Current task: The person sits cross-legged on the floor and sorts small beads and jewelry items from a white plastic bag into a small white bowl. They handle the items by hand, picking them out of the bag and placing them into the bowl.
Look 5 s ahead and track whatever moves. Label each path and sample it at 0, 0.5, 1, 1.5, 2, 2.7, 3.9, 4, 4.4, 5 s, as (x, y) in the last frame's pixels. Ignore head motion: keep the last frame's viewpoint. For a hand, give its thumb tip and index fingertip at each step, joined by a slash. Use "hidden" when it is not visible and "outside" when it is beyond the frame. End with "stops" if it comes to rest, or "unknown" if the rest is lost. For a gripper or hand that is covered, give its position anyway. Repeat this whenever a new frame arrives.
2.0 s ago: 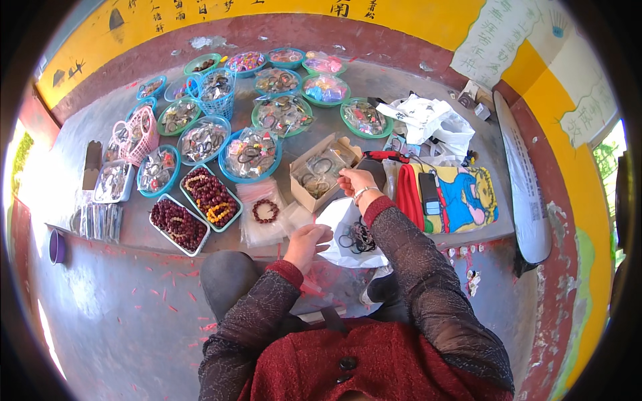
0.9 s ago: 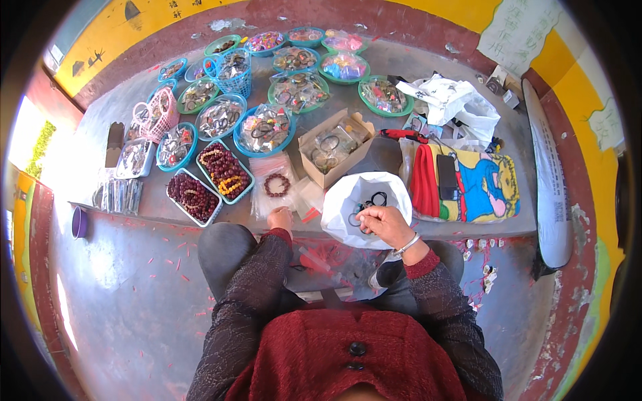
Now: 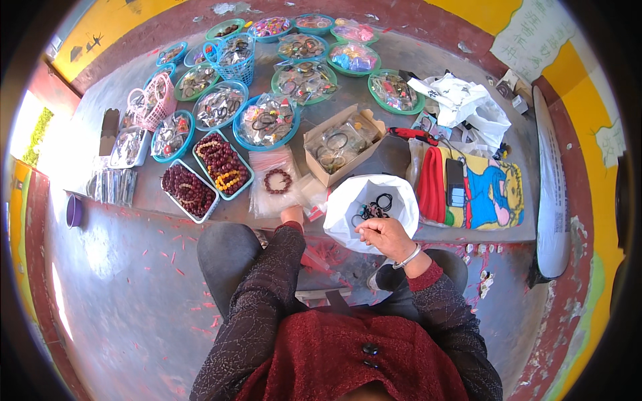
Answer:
small clear plastic pouch with red seal strip: hidden (303, 205) (324, 208) (340, 220) (350, 202) (351, 207) (350, 222) (349, 223) (341, 229) (340, 230)
left hand: (302, 205)/(302, 207) (296, 201)/(293, 204) (310, 194)/(314, 195) (332, 205)/(342, 212) (347, 210)/(349, 211) (346, 214)/(351, 212) (340, 213)/(346, 208) (340, 214)/(343, 212) (336, 220)/(335, 221) (340, 227)/(336, 226)
right hand: (363, 231)/(358, 233) (362, 229)/(359, 232) (367, 223)/(364, 208) (374, 207)/(371, 206) (363, 215)/(358, 216) (359, 222)/(362, 224) (366, 228)/(368, 228) (364, 231)/(367, 230) (352, 241)/(349, 228) (351, 242)/(350, 239)

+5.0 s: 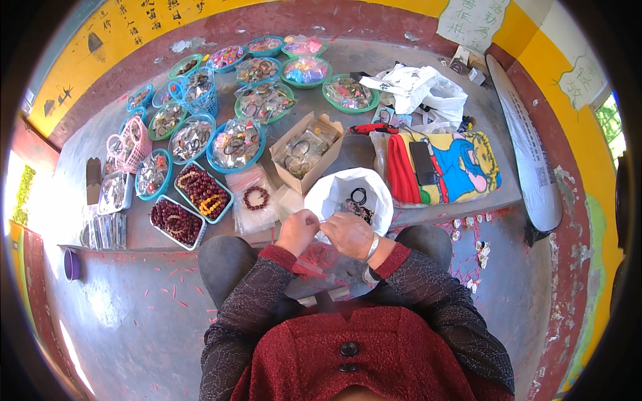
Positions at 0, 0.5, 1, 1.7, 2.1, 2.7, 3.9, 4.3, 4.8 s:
small clear plastic pouch with red seal strip: (319, 227) (328, 216) (324, 223) (326, 217) (326, 215) (316, 217) stops
black hair tie with charm: hidden hidden hidden hidden hidden hidden (348, 202) (344, 189) (352, 190)
left hand: (319, 224)/(315, 225) (324, 219)/(321, 210) (331, 232)/(336, 221) (313, 216)/(323, 213) (317, 218)/(318, 207) (307, 212)/(307, 210) (301, 211)/(304, 210) (302, 209)/(304, 208) (303, 212)/(304, 213)
right hand: (330, 235)/(329, 232) (336, 213)/(338, 210) (336, 220)/(332, 224) (342, 211)/(334, 209) (343, 217)/(334, 212) (339, 213)/(332, 203) (344, 202)/(346, 199) (354, 180)/(349, 180) (358, 190)/(355, 184)

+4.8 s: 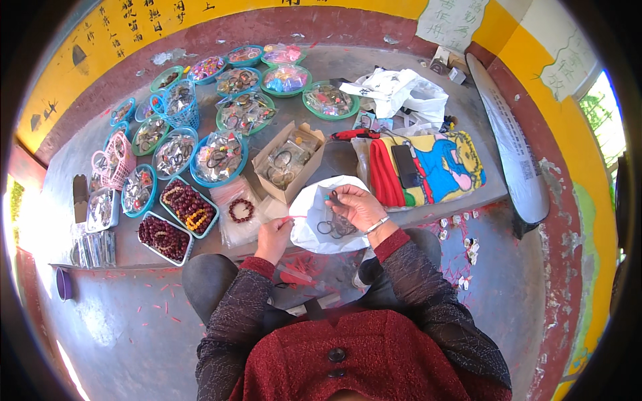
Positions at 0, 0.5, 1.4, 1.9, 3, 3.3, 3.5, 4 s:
small clear plastic pouch with red seal strip: (298, 227) (299, 227) (305, 236) (307, 239) (303, 227) (305, 231) stops
black hair tie with charm: (335, 198) (326, 211) (311, 232) (311, 240) (311, 220) (307, 230) (308, 237) (308, 228)
left hand: (288, 223)/(289, 224) (291, 224)/(292, 225) (303, 232)/(302, 231) (306, 232)/(309, 231) (291, 221)/(298, 219) (301, 225)/(306, 225) (305, 229)/(311, 228) (300, 224)/(307, 224)
right hand: (341, 198)/(338, 192) (328, 212)/(323, 207) (314, 224)/(314, 221) (311, 235)/(309, 228) (318, 220)/(318, 213) (317, 224)/(313, 221) (314, 230)/(312, 226) (317, 229)/(313, 220)

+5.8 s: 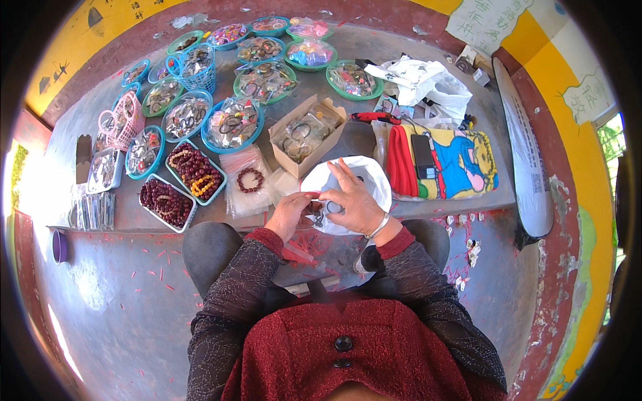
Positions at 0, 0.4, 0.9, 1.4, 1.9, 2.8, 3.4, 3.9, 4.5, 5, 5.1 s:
right hand: (332, 212)/(327, 201) (327, 212)/(327, 204) (324, 216)/(321, 207) (324, 221)/(324, 216) (323, 218)/(326, 204) (326, 213)/(326, 205) (324, 220)/(318, 212) (324, 206)/(324, 186) (327, 196)/(329, 196) stops

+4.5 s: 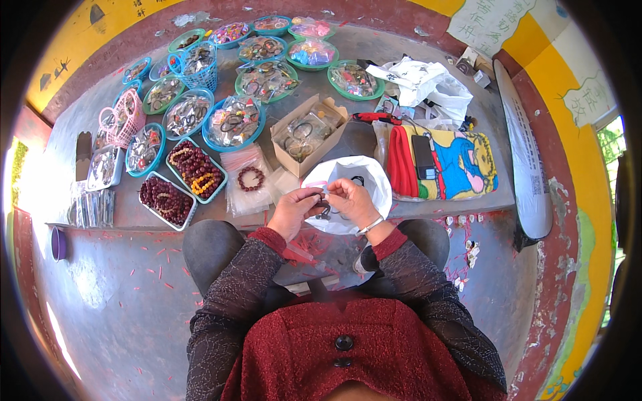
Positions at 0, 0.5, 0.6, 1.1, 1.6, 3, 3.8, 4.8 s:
small clear plastic pouch with red seal strip: (319, 204) (320, 202) (321, 202) (323, 205) (323, 206) (323, 205) (320, 214) (318, 217)
left hand: (315, 196)/(322, 191) (313, 194)/(318, 192) (313, 193)/(317, 192) (312, 193)/(319, 196) (315, 195)/(321, 197) (310, 194)/(319, 194) (319, 207)/(325, 203) (318, 214)/(320, 213)
right hand: (329, 195)/(330, 195) (331, 195)/(329, 194) (331, 194)/(328, 194) (330, 194)/(328, 194) (329, 197)/(327, 197) (335, 186)/(330, 197) (327, 203)/(327, 202) (326, 210)/(330, 211)

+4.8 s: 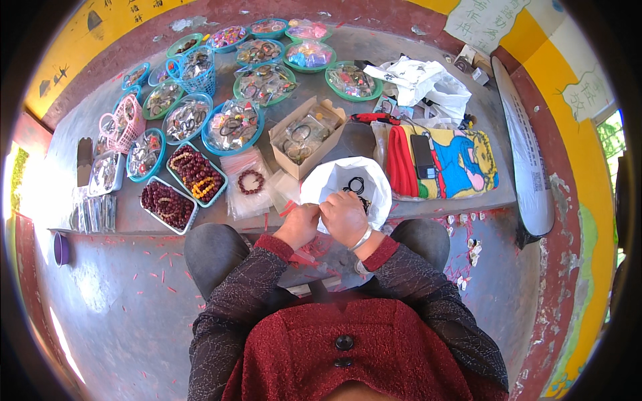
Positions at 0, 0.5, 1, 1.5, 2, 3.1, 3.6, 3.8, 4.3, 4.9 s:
small clear plastic pouch with red seal strip: (317, 219) (320, 217) (322, 218) (320, 213) (318, 214) (326, 214) (327, 215) (329, 215) (329, 210) (325, 203)
left hand: (318, 216)/(319, 214) (319, 213)/(324, 207) (320, 213)/(323, 209) (315, 202)/(324, 203) (309, 201)/(319, 201) (312, 204)/(319, 199) (313, 202)/(321, 198) (311, 201)/(320, 196) stops
right hand: (325, 212)/(329, 212) (328, 206)/(329, 206) (329, 207)/(332, 207) (342, 193)/(340, 194) (468, 224)/(466, 222) (330, 203)/(328, 199) (334, 202)/(329, 198) (337, 203)/(329, 199) (338, 205)/(331, 203) (342, 191)/(339, 185)

